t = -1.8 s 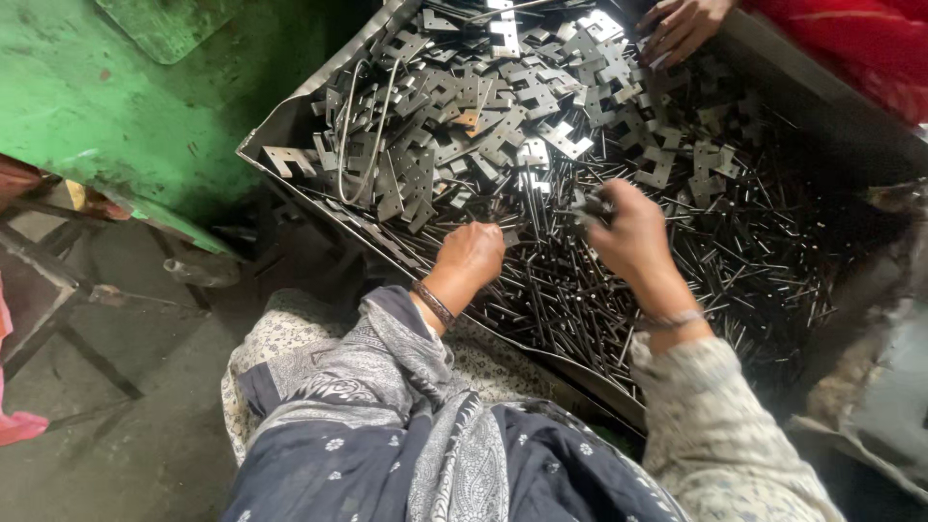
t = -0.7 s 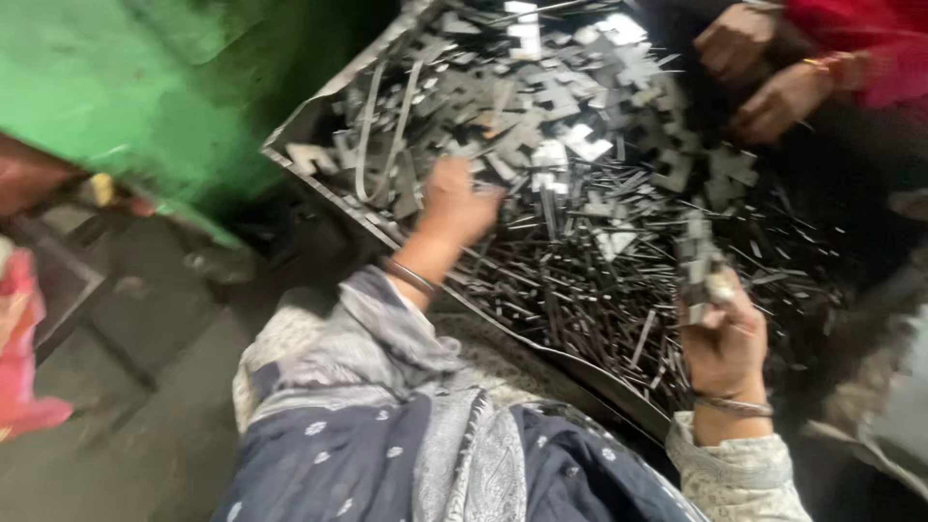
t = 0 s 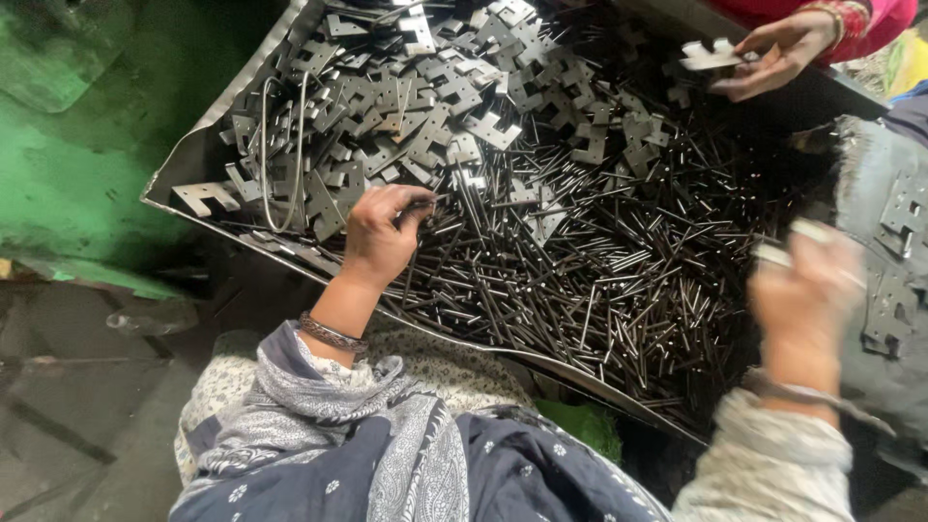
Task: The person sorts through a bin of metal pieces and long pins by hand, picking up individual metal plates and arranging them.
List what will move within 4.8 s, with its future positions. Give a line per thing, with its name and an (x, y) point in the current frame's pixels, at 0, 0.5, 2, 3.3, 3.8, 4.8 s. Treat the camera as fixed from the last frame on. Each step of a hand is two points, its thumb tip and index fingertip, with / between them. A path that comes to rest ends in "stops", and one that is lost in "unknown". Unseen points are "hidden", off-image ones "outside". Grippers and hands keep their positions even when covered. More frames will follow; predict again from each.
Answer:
notched metal hinge plate: (539, 210) (535, 209) (536, 233) (915, 326) stops
notched metal hinge plate: (418, 209) (354, 226) (483, 248) (568, 217) (686, 249) outside
notched metal hinge plate: hidden hidden hidden (438, 184) (432, 189) (365, 183)
left hand: (418, 204)/(421, 195) (341, 177)/(349, 158) (493, 253)/(493, 240) (447, 209)/(451, 188) (459, 194)/(465, 190) (358, 220)/(354, 203)
right hand: (781, 267)/(786, 248) (535, 203)/(523, 189) (563, 265)/(562, 230) (573, 240)/(564, 221) (702, 228)/(696, 213) (888, 293)/outside

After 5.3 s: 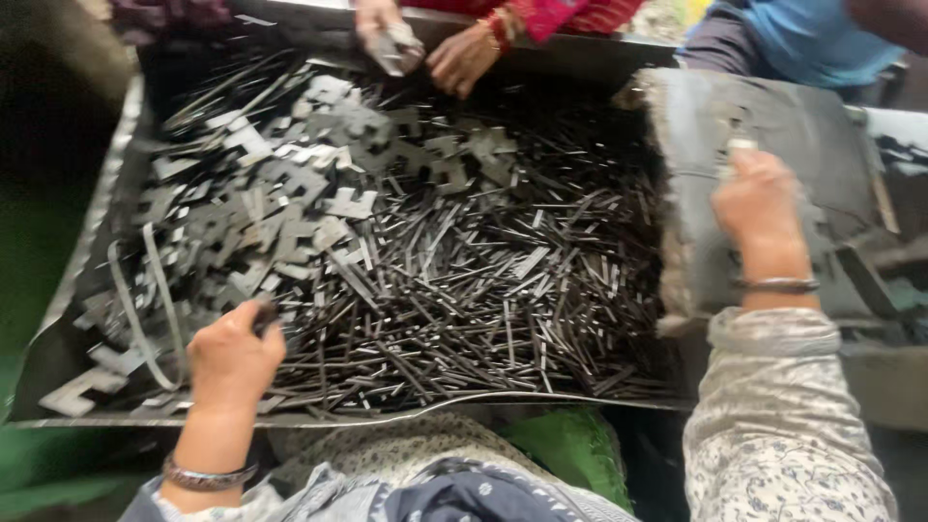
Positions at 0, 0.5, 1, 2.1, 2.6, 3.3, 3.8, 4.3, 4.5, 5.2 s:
notched metal hinge plate: (265, 315) (238, 353) (336, 338) (426, 298) (426, 298) (426, 298) (426, 298) (427, 311) (427, 300) (549, 245)
notched metal hinge plate: hidden hidden (488, 123) (439, 287) (415, 299) (523, 237) (818, 187) (812, 200) (808, 207) (789, 244)
notched metal hinge plate: hidden hidden hidden (243, 371) (297, 352) (258, 298) (274, 301) (212, 317) (340, 300) (265, 322)
left hand: (271, 326)/(260, 307) (267, 373)/(248, 317) (316, 351)/(320, 336) (274, 344)/(269, 344) (330, 358)/(323, 331) (296, 317)/(259, 299) (280, 315)/(272, 306) (241, 322)/(207, 274) (346, 303)/(337, 301) (301, 320)/(294, 308)
right hand: (730, 177)/(728, 166) (483, 170)/(504, 111) (496, 155)/(503, 141) (484, 242)/(460, 260) (440, 307)/(424, 268) (540, 253)/(530, 218) (818, 193)/(823, 189) (432, 306)/(434, 268) (425, 302)/(420, 265) (567, 269)/(565, 239)

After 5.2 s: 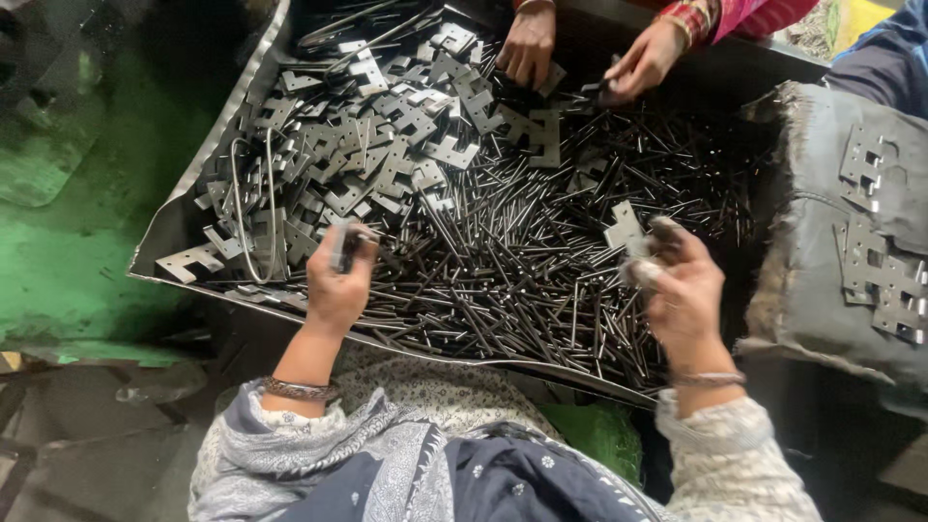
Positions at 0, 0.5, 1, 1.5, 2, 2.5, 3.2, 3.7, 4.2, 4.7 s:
notched metal hinge plate: (626, 235) (435, 295) outside (874, 210) hidden hidden hidden hidden hidden hidden
notched metal hinge plate: (345, 246) (437, 300) outside (872, 207) hidden hidden hidden hidden hidden hidden
notched metal hinge plate: hidden hidden hidden hidden hidden hidden (588, 148) (536, 244) (536, 299) (585, 281)
notched metal hinge plate: hidden hidden hidden hidden hidden hidden hidden (351, 167) (395, 237) (412, 243)
left hand: (376, 253)/(372, 240) (411, 268)/(454, 271) (389, 279)/(370, 247) (387, 281)/(375, 264) (372, 278)/(365, 262) (397, 274)/(386, 251) (375, 240)/(363, 220) (391, 187)/(354, 175) (374, 240)/(366, 227) (447, 275)/(447, 236)
right hand: (643, 261)/(648, 231) (464, 327)/(444, 284) outside (883, 237)/(875, 214) (710, 323)/(711, 295) (655, 295)/(658, 263) (581, 176)/(574, 144) (565, 222)/(558, 202) (551, 312)/(542, 295) (608, 289)/(602, 273)

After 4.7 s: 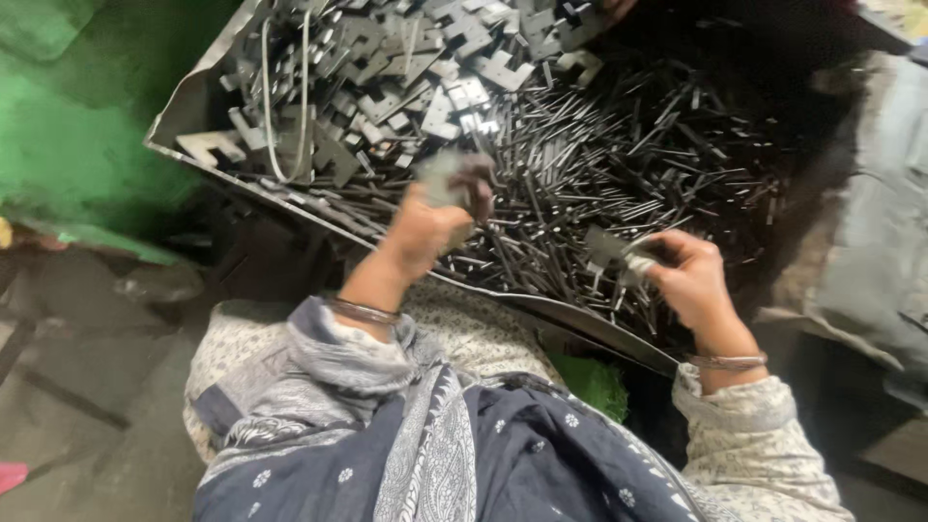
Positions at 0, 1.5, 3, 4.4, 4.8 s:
U-shaped bent metal rod tool: (286, 99) (286, 99) (359, 83) (674, 309) (705, 265)
notched metal hinge plate: (616, 254) (898, 253) hidden hidden hidden
left hand: (484, 219)/(491, 177) (271, 258)/(275, 242) (210, 275)/(223, 263) (229, 273)/(243, 271) (234, 280)/(248, 279)
right hand: (638, 266)/(636, 249) (852, 242)/(871, 225) (412, 145)/(398, 144) (695, 368)/(721, 351) (722, 331)/(737, 300)

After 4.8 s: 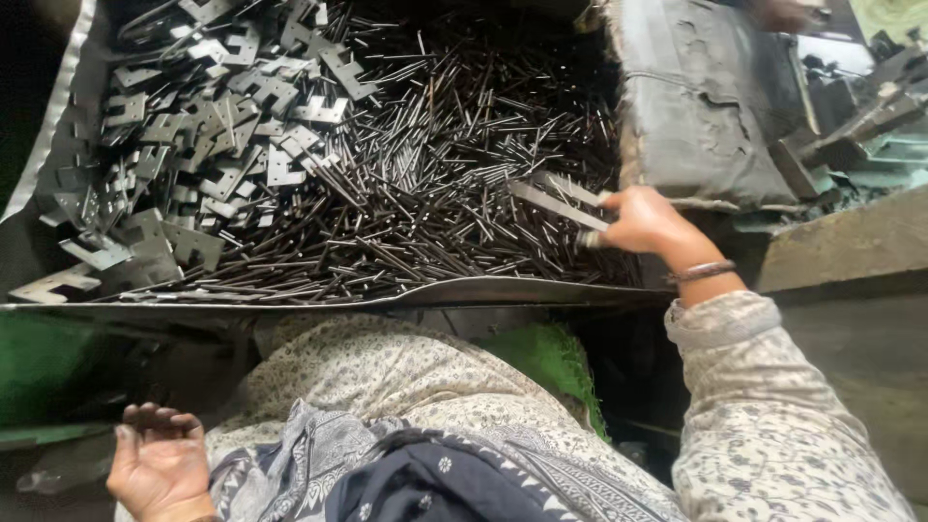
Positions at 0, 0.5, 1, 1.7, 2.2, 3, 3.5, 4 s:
U-shaped bent metal rod tool: (558, 203) (555, 173) (531, 136) (314, 94) (527, 96) (462, 226) (454, 268) (437, 262)
left hand: (117, 428)/(132, 419) (130, 424)/(140, 413) (141, 399)/(153, 378) (165, 395)/(182, 376) (207, 386)/(213, 369) (190, 379)/(198, 367) (168, 394)/(168, 399) (141, 401)/(142, 390)
right hand: (596, 252)/(598, 220) (568, 179)/(566, 163) (534, 150)/(543, 138) (320, 103)/(320, 81) (530, 103)/(542, 101) (474, 238)/(471, 201) (470, 273)/(467, 241) (448, 262)/(446, 227)

